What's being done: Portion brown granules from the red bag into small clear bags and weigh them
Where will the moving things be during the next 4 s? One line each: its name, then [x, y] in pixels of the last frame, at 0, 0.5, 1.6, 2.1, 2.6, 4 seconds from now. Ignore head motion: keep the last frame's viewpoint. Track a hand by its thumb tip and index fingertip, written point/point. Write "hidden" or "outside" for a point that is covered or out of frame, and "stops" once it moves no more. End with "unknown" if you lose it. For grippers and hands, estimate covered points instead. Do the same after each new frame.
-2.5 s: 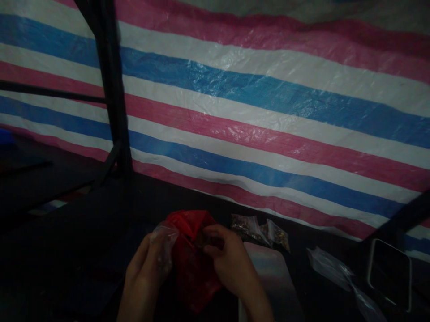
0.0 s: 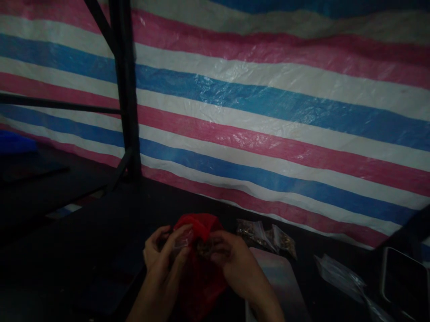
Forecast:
small clear zip bag: [180, 243] [194, 257] [184, 268] [165, 265] [167, 258] [168, 254]
small clear plastic scoop cup: [207, 248] [206, 249] [210, 242] [208, 259] [201, 259] [212, 257]
left hand: [183, 244]/[186, 231] [187, 259]/[191, 237] [196, 262]/[180, 245] [184, 265]/[176, 238] [185, 254]/[172, 229] [177, 253]/[176, 243]
right hand: [212, 260]/[200, 243] [214, 261]/[190, 243] [221, 253]/[202, 238] [219, 272]/[196, 259] [208, 271]/[188, 254] [222, 267]/[207, 251]

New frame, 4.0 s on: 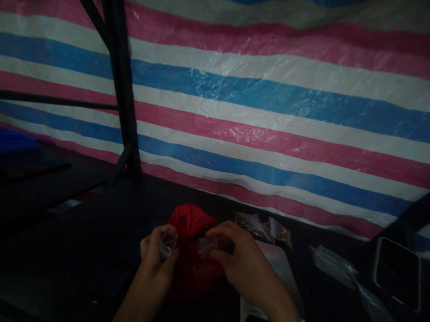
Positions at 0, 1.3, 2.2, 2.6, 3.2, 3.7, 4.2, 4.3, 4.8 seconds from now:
small clear zip bag: [167, 243] [171, 253] [177, 258] [189, 267] [171, 248] [171, 246] [175, 239] [178, 239] [184, 249]
small clear plastic scoop cup: [208, 245] [203, 235] [193, 251] [203, 255] hidden hidden [201, 239] [203, 234] [198, 241]
left hand: [175, 242]/[174, 234] [177, 249]/[176, 231] [192, 257]/[191, 223] [189, 258]/[201, 240] [178, 240]/[180, 238] [173, 235]/[179, 238] [181, 238]/[181, 228] [183, 242]/[183, 229] [188, 247]/[187, 230]
right hand: [217, 254]/[202, 239] [209, 246]/[198, 228] [206, 265]/[178, 250] [215, 273]/[188, 253] unknown

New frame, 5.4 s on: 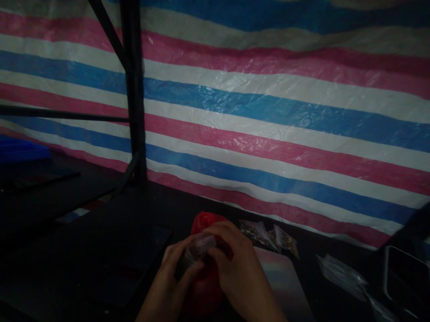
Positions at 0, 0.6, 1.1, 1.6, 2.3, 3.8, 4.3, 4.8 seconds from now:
small clear zip bag: [193, 254] [173, 251] [175, 258] [180, 251] [197, 256] [258, 259] [282, 284] [282, 283]
small clear plastic scoop cup: [205, 243] [208, 252] [213, 263] [219, 255] [206, 244] hidden [209, 243] [209, 243]
left hand: [197, 256]/[196, 238] [183, 241]/[187, 240] [179, 238]/[186, 241] [185, 245]/[186, 233] [198, 253]/[203, 237] [237, 283]/[226, 246] [225, 270]/[238, 257] [246, 289]/[257, 275]
right hand: [216, 249]/[199, 239] [219, 261]/[203, 249] [217, 269]/[201, 259] [209, 265]/[200, 251] [212, 250]/[197, 240] [270, 254]/[266, 262] [294, 258]/[289, 261] [325, 253]/[311, 248]

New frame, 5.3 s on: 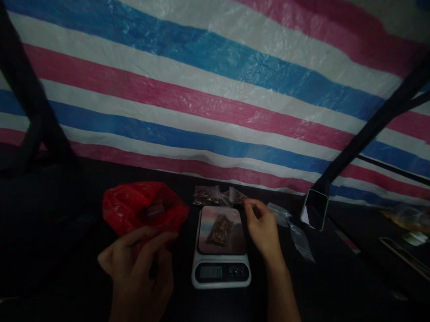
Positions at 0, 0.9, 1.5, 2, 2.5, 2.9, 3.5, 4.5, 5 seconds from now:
red plastic bag of granules: [143, 211] [143, 211] [136, 216] [126, 221] [128, 220] stops
small clear zip bag: [220, 230] [216, 220] [177, 206] [145, 217] [147, 219] [147, 219] [147, 220] [141, 213] [137, 224]
left hand: [160, 241]/[173, 236] [149, 232]/[156, 221] [133, 220]/[129, 208] [118, 227]/[121, 211] [122, 228]/[126, 212] [123, 231]/[123, 215] [126, 232]/[123, 215] [129, 238]/[111, 217] [126, 227]/[112, 218]
right hand: [246, 201]/[240, 202] [208, 218]/[225, 205] [184, 213]/[180, 196] [161, 219]/[141, 210] [163, 223]/[150, 204] [163, 221]/[151, 202] [164, 220]/[154, 200] [157, 219]/[140, 201] [148, 230]/[135, 206]

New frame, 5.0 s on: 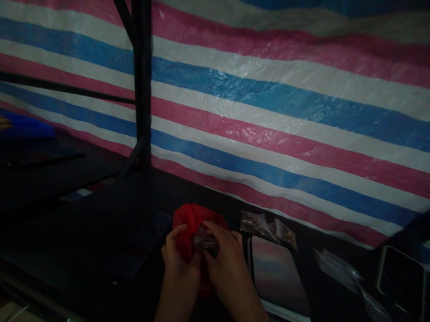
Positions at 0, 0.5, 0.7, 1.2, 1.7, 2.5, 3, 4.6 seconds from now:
red plastic bag of granules: [196, 233] [199, 239] [201, 236] [205, 235] [205, 235] [218, 251] [206, 251] [204, 245]
small clear zip bag: [205, 241] [212, 238] [221, 235] [267, 249] [288, 272] [294, 275] [294, 275] [286, 262]
left hand: [199, 242]/[185, 229] [198, 241]/[187, 230] [195, 238]/[180, 224] [247, 253]/[250, 238] [242, 254]/[247, 245] [201, 241]/[200, 229] [174, 234]/[187, 230] [265, 290]/[260, 262]
right hand: [210, 249]/[201, 222] [214, 241]/[211, 221] [219, 242]/[221, 218] [261, 262]/[261, 227] [294, 244]/[292, 237] [241, 267]/[233, 265] [243, 257]/[227, 256] [280, 250]/[280, 231]

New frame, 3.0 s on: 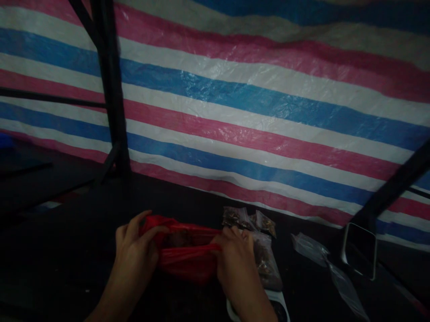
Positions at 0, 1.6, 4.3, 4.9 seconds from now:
red plastic bag of granules: [186, 249] [180, 241] stops
small clear zip bag: [265, 259] [260, 249] [171, 278] [173, 270]
small clear plastic scoop cup: [178, 238] [178, 238] [195, 233] [182, 255]
left hand: [153, 236]/[167, 231] [239, 275]/[235, 251] [176, 269]/[177, 252] [183, 263]/[184, 251]
right hand: [222, 249]/[206, 250] [254, 238]/[256, 221] [194, 241]/[189, 227] [191, 266]/[160, 253]

